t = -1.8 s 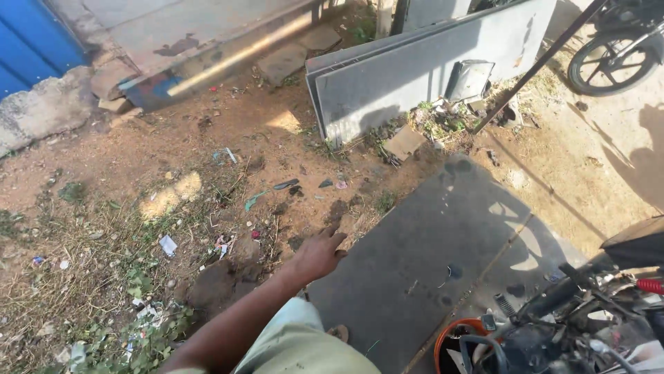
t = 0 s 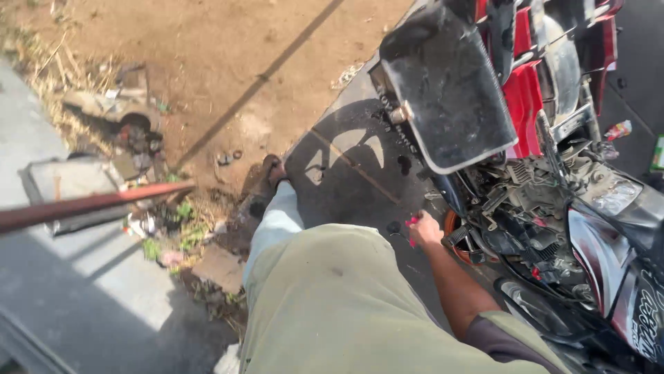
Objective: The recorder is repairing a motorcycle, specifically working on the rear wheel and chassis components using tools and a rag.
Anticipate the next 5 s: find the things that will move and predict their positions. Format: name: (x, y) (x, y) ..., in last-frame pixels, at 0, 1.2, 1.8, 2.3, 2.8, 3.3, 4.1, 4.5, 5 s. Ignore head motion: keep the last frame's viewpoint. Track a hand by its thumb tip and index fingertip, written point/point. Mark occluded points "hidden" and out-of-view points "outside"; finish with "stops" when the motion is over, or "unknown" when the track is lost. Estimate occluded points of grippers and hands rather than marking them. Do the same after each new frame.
pink rag: (413, 229) outside outside outside outside outside outside outside hidden
right hand: (412, 224)/(415, 216) outside outside outside outside outside outside outside outside

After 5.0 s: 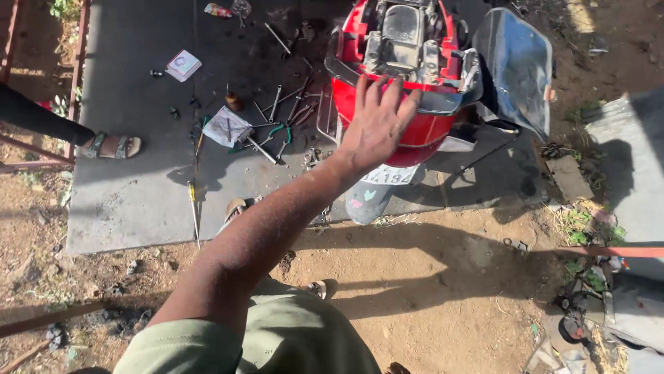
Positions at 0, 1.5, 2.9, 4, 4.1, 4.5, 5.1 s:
pink rag: hidden (141, 168) (270, 167) (249, 204) (240, 213) (194, 282) (211, 250)
pink-handled pliers: (304, 112) hidden (291, 101) (253, 140) (248, 159) (204, 241) (223, 208)
left hand: (399, 120)/(418, 87) (136, 165)/(144, 162) (262, 170)/(268, 167) (251, 195)/(252, 202) (245, 204)/(244, 209) (208, 267)/(205, 272) (217, 243)/(214, 246)
right hand: (394, 359)/(394, 353) (330, 191)/(332, 194) (314, 132)/(317, 129) (259, 181)/(261, 178) (299, 171)/(299, 171) (372, 157)/(367, 158) (377, 156)/(369, 158)

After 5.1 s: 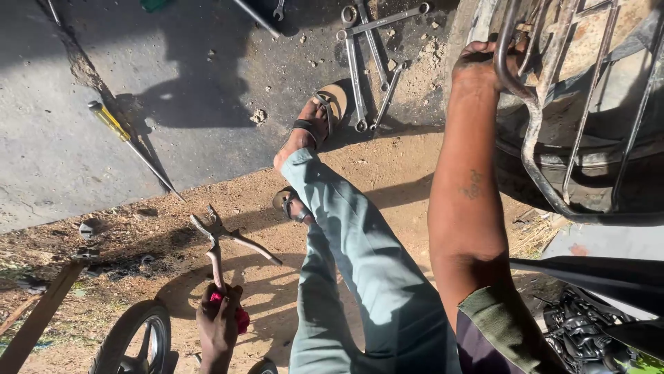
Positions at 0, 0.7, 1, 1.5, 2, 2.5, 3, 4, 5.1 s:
pink rag: (232, 311) (241, 313) (243, 308) (259, 274) (276, 195) (266, 22) outside outside outside
pink-handled pliers: (220, 239) (225, 244) (229, 241) (247, 172) (285, 100) outside outside outside outside
small open-ended spanner: outside outside outside outside outside outside outside outside (487, 66)
left hand: (234, 289)/(231, 296) (243, 291)/(240, 296) (248, 282)/(244, 287) (268, 244)/(260, 249) (290, 171)/(282, 178) (272, 28)/(268, 26) outside outside outside
right hand: (532, 37)/(512, 39) (532, 29)/(517, 20) (532, 33)/(518, 31) (521, 55)/(511, 57) (511, 58)/(504, 50) (483, 98)/(478, 73) outside outside (466, 69)/(473, 69)

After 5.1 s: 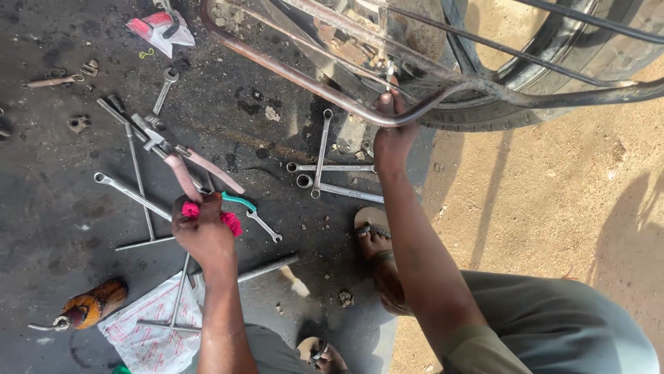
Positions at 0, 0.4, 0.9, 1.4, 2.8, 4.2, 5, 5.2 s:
pink rag: (213, 217) (217, 213) (204, 211) (208, 210) (245, 193) (215, 183) (220, 197) (212, 202)
pink-handled pliers: (174, 156) (177, 151) (160, 155) (171, 160) (220, 161) (175, 161) stops
small open-ended spanner: (390, 77) (377, 81) (383, 96) (389, 111) (385, 106) hidden hidden (378, 67)
left hand: (212, 198)/(206, 201) (216, 192)/(210, 195) (203, 196)/(197, 204) (206, 190)/(197, 193) (247, 190)/(239, 185) (209, 181)/(204, 177) (211, 190)/(218, 183) (213, 185)/(207, 185)
right hand: (383, 100)/(387, 90) (379, 81)/(376, 82) (386, 87)/(386, 83) (393, 75)/(386, 78) (391, 69)/(384, 64) (425, 65)/(425, 71) (399, 61)/(378, 61) (392, 64)/(384, 61)

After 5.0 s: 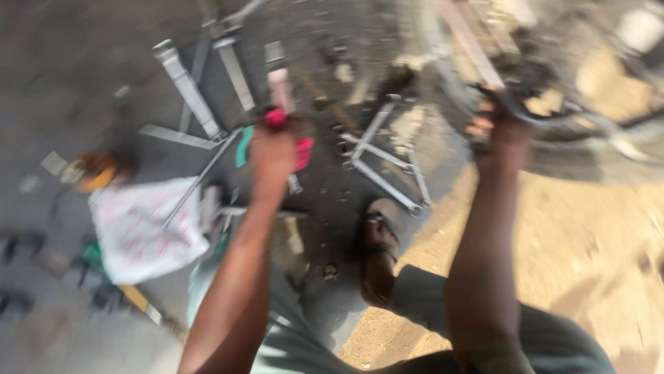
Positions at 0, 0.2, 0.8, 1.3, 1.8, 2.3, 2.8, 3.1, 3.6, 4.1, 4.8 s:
pink rag: (293, 140) (288, 142) (292, 141) (292, 142) (290, 142) (294, 143) (294, 143) (294, 142) (294, 145) (296, 142) (309, 140)
pink-handled pliers: (278, 83) (280, 84) (286, 82) (287, 83) (283, 83) (287, 84) (287, 81) (287, 81) (287, 82) (289, 82) (297, 81)
small open-ended spanner: hidden (495, 92) (501, 90) (497, 94) (484, 118) (495, 100) (485, 98) (487, 92) (500, 81) (488, 103) (350, 181)
left hand: (290, 130)/(297, 126) (296, 126)/(291, 124) (300, 125)/(294, 124) (300, 127)/(297, 123) (298, 126)/(293, 123) (302, 126)/(296, 124) (301, 126)/(296, 124) (302, 125)/(297, 124) (302, 126)/(299, 124) (304, 126)/(302, 123) (310, 120)/(308, 119)
right hand: (511, 97)/(490, 88) (503, 96)/(497, 91) (506, 85)/(493, 82) (497, 96)/(476, 94) (495, 92)/(485, 94) (497, 103)/(481, 100) (481, 93)/(477, 82) (487, 90)/(471, 78) (484, 92)/(486, 78) (500, 97)/(485, 94) (363, 188)/(357, 179)

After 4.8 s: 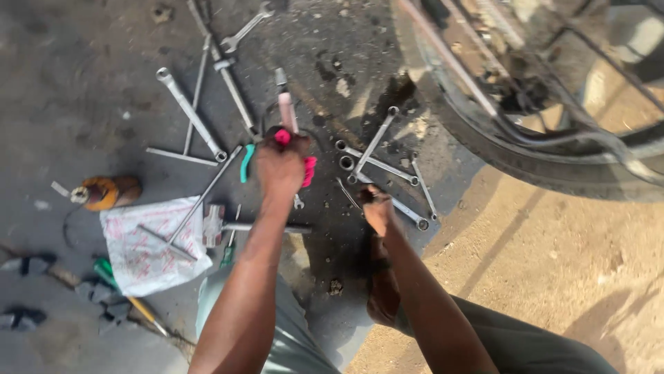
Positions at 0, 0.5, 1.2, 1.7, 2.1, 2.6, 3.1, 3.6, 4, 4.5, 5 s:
pink rag: (299, 158) (296, 146) (285, 155) (282, 162) (284, 162) (284, 162) (374, 95) outside stops
pink-handled pliers: (285, 101) (275, 97) (275, 99) (272, 98) (272, 94) (268, 95) (317, 14) outside outside outside outside
small thin open-ended spanner: (297, 198) (297, 198) (297, 198) (297, 198) (297, 198) (305, 220) (581, 273) hidden hidden hidden hidden
left hand: (300, 138)/(298, 137) (294, 127)/(287, 127) (290, 135)/(285, 135) (291, 143)/(283, 144) (290, 142)/(285, 141) (293, 143)/(282, 143) (390, 76)/(374, 56) outside outside outside outside
right hand: (364, 200)/(357, 190) (396, 182)/(394, 180) (350, 204)/(348, 197) (293, 209)/(300, 197) (294, 206)/(296, 197) (312, 215)/(311, 208) (575, 229)/(568, 223) (567, 82)/(566, 83) (562, 78)/(550, 75) (527, 77)/(524, 75) (534, 58)/(538, 51)

